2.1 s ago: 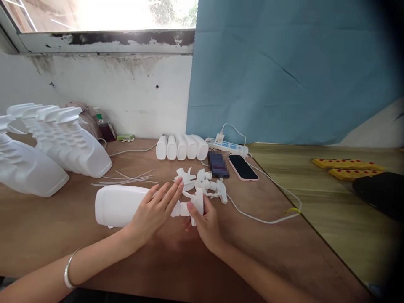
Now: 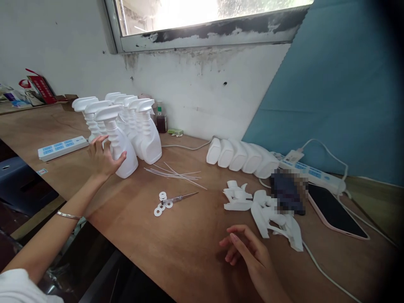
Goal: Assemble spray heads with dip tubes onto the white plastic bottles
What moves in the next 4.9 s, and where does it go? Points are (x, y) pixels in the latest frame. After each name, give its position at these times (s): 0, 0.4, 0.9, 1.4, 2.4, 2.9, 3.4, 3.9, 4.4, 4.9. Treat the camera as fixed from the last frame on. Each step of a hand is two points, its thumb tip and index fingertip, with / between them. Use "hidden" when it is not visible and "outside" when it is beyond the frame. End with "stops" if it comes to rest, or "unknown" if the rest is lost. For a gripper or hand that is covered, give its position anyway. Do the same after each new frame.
white trigger spray head: (238, 203) (238, 203) (238, 203) (219, 226) (218, 224) (219, 223) (216, 224) (214, 224) (213, 223) (216, 225)
white ring gasket: (163, 196) (163, 196) (163, 196) (168, 188) (205, 214) (209, 220) (211, 227) stops
left hand: (126, 153)/(115, 142) (125, 154)/(106, 140) (158, 194)/(168, 189) (166, 192)/(168, 187) (204, 214)/(211, 221) (206, 224)/(215, 223) (205, 228)/(212, 227) (204, 228)/(211, 230) stops
right hand: (232, 232)/(230, 233) (232, 235)/(230, 236) (232, 215)/(236, 197) (217, 230)/(215, 220) (217, 234)/(213, 215) (216, 233)/(212, 215) (213, 234)/(212, 224) (213, 235)/(210, 229) (214, 236)/(209, 229) (211, 237)/(216, 219)

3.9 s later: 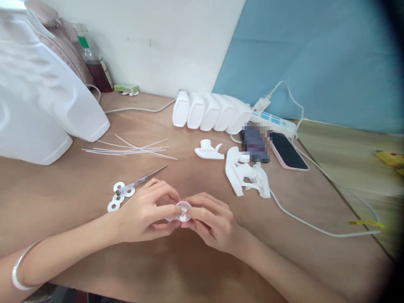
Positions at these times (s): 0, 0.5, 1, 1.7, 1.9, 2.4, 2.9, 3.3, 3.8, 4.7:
white trigger spray head: (186, 211) (184, 211) (189, 215) (187, 214) (188, 213) (189, 214) (188, 213) (190, 214) (192, 216) (194, 220)
thin white dip tube: hidden hidden hidden (134, 151) (131, 152) (112, 144) (145, 121) (143, 128) (153, 131) (169, 152)
left hand: (174, 216)/(183, 216) (175, 219)/(182, 216) (175, 217)/(182, 212) (100, 154)/(106, 148) (92, 160)/(93, 160) (55, 151)/(61, 157) (179, 193)/(180, 189) (184, 201)/(187, 197) (185, 206)/(192, 203) (186, 219)/(186, 224)
right hand: (187, 220)/(182, 217) (187, 222)/(181, 217) (184, 227)/(188, 203) (188, 220)/(186, 205) (188, 218)/(186, 203) (189, 219)/(187, 205) (187, 219)/(187, 204) (187, 219)/(187, 203) (187, 219)/(187, 204) (187, 218)/(187, 200)

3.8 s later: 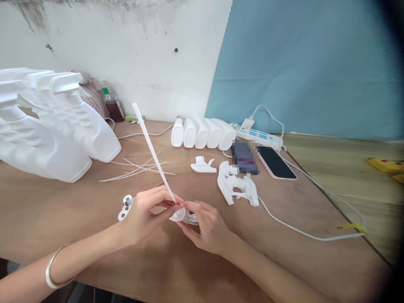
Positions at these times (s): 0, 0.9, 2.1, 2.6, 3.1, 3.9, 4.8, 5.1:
white plastic bottle: (177, 133) (177, 133) (177, 133) (177, 133) (155, 129) (128, 142) (159, 174) (158, 177)
white trigger spray head: (184, 216) (185, 220) (198, 200) (216, 199) (219, 199) (279, 174) (224, 198) (221, 200)
thin white dip tube: (154, 153) (167, 168) (149, 146) (158, 168) (139, 211) (217, 153) hidden hidden
left hand: (177, 208)/(182, 205) (180, 220)/(180, 224) (190, 190)/(180, 187) (179, 150)/(177, 122) (158, 144)/(139, 119) (92, 144)/(106, 142) (124, 165)/(139, 156) (126, 173)/(139, 154)
right hand: (182, 222)/(180, 208) (182, 222)/(180, 205) (193, 212)/(195, 195) (221, 191)/(213, 190) (220, 195)/(214, 190) (273, 167)/(275, 167) (210, 201)/(218, 191) (209, 203)/(214, 194)

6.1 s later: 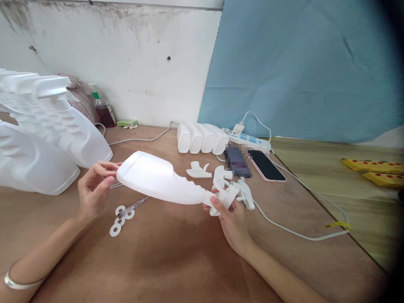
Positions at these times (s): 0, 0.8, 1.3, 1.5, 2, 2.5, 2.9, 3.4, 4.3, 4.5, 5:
white plastic bottle: (159, 179) (161, 181) (150, 190) (148, 194) (149, 189) (129, 210) (106, 226) (39, 194) (42, 176) (50, 167) (50, 162)
white trigger spray head: (223, 199) (226, 198) (220, 224) (209, 234) (220, 204) (205, 219) (187, 210) outside outside (2, 109) (7, 105)
left hand: (113, 177)/(114, 177) (127, 183)/(116, 177) (115, 168)/(125, 160) (130, 174)/(132, 167) (120, 199)/(124, 156) (171, 234)/(184, 190) (164, 211)/(180, 190) (49, 152)/(30, 148) (54, 179)/outside (61, 172)/(10, 147) (85, 183)/(35, 159)
right hand: (212, 197)/(212, 192) (213, 199)/(212, 190) (204, 223)/(205, 210) (199, 234)/(199, 219) (207, 204)/(201, 201) (196, 217)/(190, 213) (212, 215)/(189, 220) (187, 212)/(182, 219) (140, 197)/(135, 186) (151, 201)/(145, 189) (153, 190)/(153, 174)

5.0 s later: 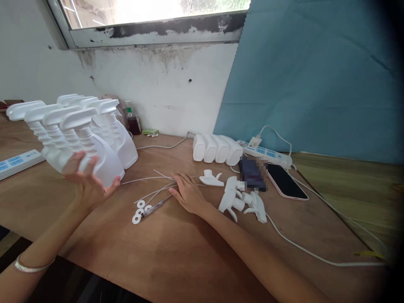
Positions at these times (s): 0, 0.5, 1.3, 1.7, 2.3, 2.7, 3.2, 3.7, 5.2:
white trigger spray head: (211, 178) (211, 178) (200, 207) (197, 215) (191, 224) (191, 223) (189, 226) stops
white ring gasket: (141, 204) (141, 204) (175, 202) (192, 213) (187, 226) (187, 224) stops
thin white dip tube: (164, 176) (164, 176) (164, 176) (164, 176) (164, 176) (164, 176) (164, 176) (164, 176) (191, 186)
left hand: (121, 177)/(100, 156) (139, 207)/(149, 200) (167, 206)/(174, 207) (184, 221)/(195, 219) (186, 230)/(187, 225) (185, 232)/(187, 226) (186, 233)/(186, 224) (181, 229)/(187, 229) (175, 194)/(176, 188)
right hand: (170, 189)/(171, 176) (196, 187)/(204, 173) (199, 215)/(201, 195) (192, 224)/(194, 206) (193, 234)/(187, 223) (195, 231)/(186, 222) (191, 234)/(187, 217) (188, 233)/(188, 216) (193, 236)/(189, 229)

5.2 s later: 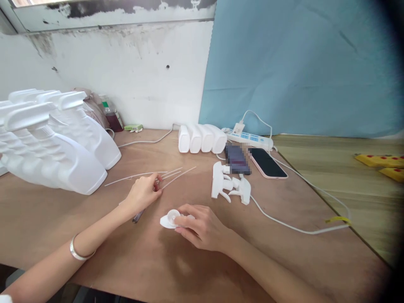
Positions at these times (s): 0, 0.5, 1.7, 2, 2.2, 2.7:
thin white dip tube: (174, 179) (183, 183) (144, 161) (135, 176) (124, 189) (140, 170)
left hand: (161, 189)/(162, 183) (155, 195)/(152, 199) (172, 207)/(169, 209) (174, 210)/(164, 216) (174, 207)/(164, 212) (175, 208)/(170, 211)
right hand: (179, 229)/(174, 223) (177, 227)/(177, 214) (177, 227)/(176, 211) (177, 228)/(176, 212) (178, 225)/(177, 209) (177, 227)/(180, 204)

